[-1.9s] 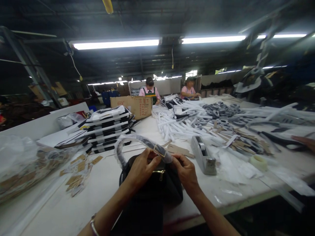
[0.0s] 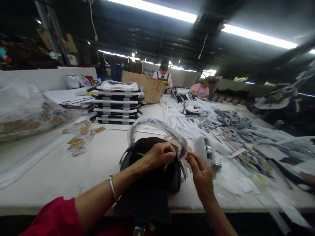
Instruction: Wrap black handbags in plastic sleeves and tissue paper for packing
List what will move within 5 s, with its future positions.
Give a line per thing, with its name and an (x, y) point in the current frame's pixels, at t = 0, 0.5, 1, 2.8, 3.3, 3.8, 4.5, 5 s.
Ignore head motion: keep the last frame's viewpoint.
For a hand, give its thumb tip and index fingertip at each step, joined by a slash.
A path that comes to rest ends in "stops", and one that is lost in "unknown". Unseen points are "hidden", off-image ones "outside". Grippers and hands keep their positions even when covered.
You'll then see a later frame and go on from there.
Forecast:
black handbag: (152, 170) (149, 171) (148, 170) (154, 156) (145, 169) (146, 162) (152, 161) (155, 166)
right hand: (188, 157)/(185, 152) (177, 159)/(177, 153) (177, 160)/(178, 154) (183, 156)/(182, 150) (153, 132)/(149, 111) (160, 119)/(156, 115) (159, 118)/(158, 111) (190, 190)/(194, 169)

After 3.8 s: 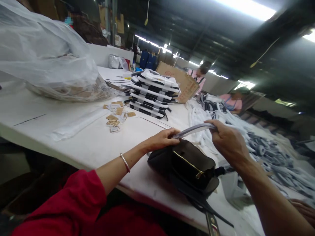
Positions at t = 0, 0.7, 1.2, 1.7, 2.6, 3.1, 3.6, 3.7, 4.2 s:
black handbag: (186, 167) (188, 167) (187, 172) (186, 159) (180, 167) (222, 205) (176, 166) (176, 168) (176, 161)
left hand: (181, 143)/(183, 139) (171, 159)/(173, 136) (168, 150)/(170, 141) (170, 140)/(168, 144) (165, 141)/(166, 149) (190, 201)/(195, 184) (177, 189)/(183, 173) (172, 183)/(181, 165) (184, 184)/(186, 168)
right hand: (212, 129)/(206, 123) (206, 126)/(205, 118) (216, 211)/(223, 191) (198, 178)/(209, 164) (199, 192)/(214, 182) unknown

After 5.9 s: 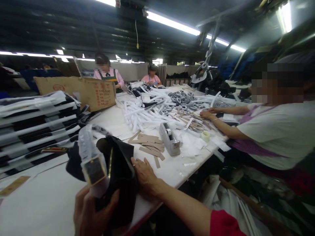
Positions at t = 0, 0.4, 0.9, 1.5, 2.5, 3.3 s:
black handbag: (111, 180) (115, 167) (113, 168) stops
translucent plastic sleeve: hidden hidden hidden (192, 145) (182, 159) (152, 183)
bunch of translucent plastic sleeves: hidden (192, 145) (192, 145) (191, 145) (177, 163) (150, 188)
left hand: (114, 189)/(104, 182) (117, 167)/(109, 160) unknown
right hand: (134, 173)/(131, 159) (151, 176)/(148, 174) (189, 141)/(193, 142) (191, 140)/(193, 142) (177, 153)/(180, 151) (153, 165)/(156, 166)

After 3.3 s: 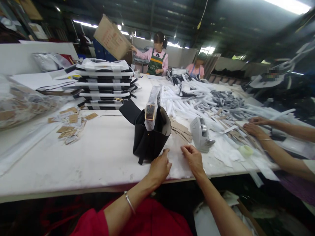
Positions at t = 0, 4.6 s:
translucent plastic sleeve: (175, 159) (180, 176)
left hand: (169, 164)/(169, 151) (185, 173)/(180, 179)
right hand: (181, 147)/(182, 149) (213, 168)/(209, 180)

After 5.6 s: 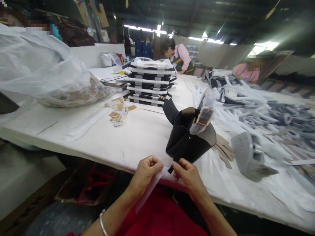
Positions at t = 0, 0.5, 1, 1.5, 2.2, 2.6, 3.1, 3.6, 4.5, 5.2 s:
translucent plastic sleeve: (152, 185) (152, 182) (155, 183) (160, 189) (176, 158) (181, 152) (178, 152) (185, 144) (184, 152) (180, 159)
left hand: (164, 163)/(158, 167) (154, 174)/(154, 179) (159, 175)/(157, 180) (167, 171)/(165, 172) (173, 151)/(171, 153) (184, 135)/(182, 134) (183, 140)/(179, 145) (181, 147)/(185, 142) (184, 163)/(184, 170) (191, 142)/(187, 151)
right hand: (172, 161)/(172, 164) (179, 160)/(180, 161) (176, 161)/(177, 163) (176, 159)/(176, 163) (185, 160)/(180, 158) (187, 153)/(181, 149) (187, 142)/(181, 145) (187, 140)/(183, 146) (190, 137)/(194, 150) (190, 138)/(192, 152)

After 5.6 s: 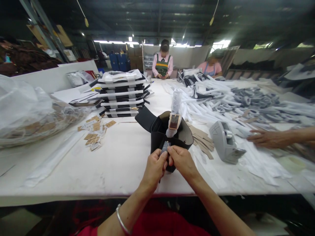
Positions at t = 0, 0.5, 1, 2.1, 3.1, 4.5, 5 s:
black handbag: (170, 138) (170, 138) (170, 139) (169, 140) (162, 138) (164, 138) (160, 140)
translucent plastic sleeve: (163, 157) (164, 153) (164, 152) (164, 154) (164, 152) (169, 154) (165, 158)
piece of clear tape: hidden hidden hidden hidden (166, 148) (159, 150) hidden
left hand: (168, 150)/(166, 159) (168, 150)/(166, 156) (168, 150)/(165, 156) (167, 150)/(165, 157) (165, 154)/(168, 160) (167, 160)/(169, 164) (166, 160)/(167, 163)
right hand: (169, 147)/(170, 159) (251, 143)/(255, 151) (238, 137)/(240, 143) unknown

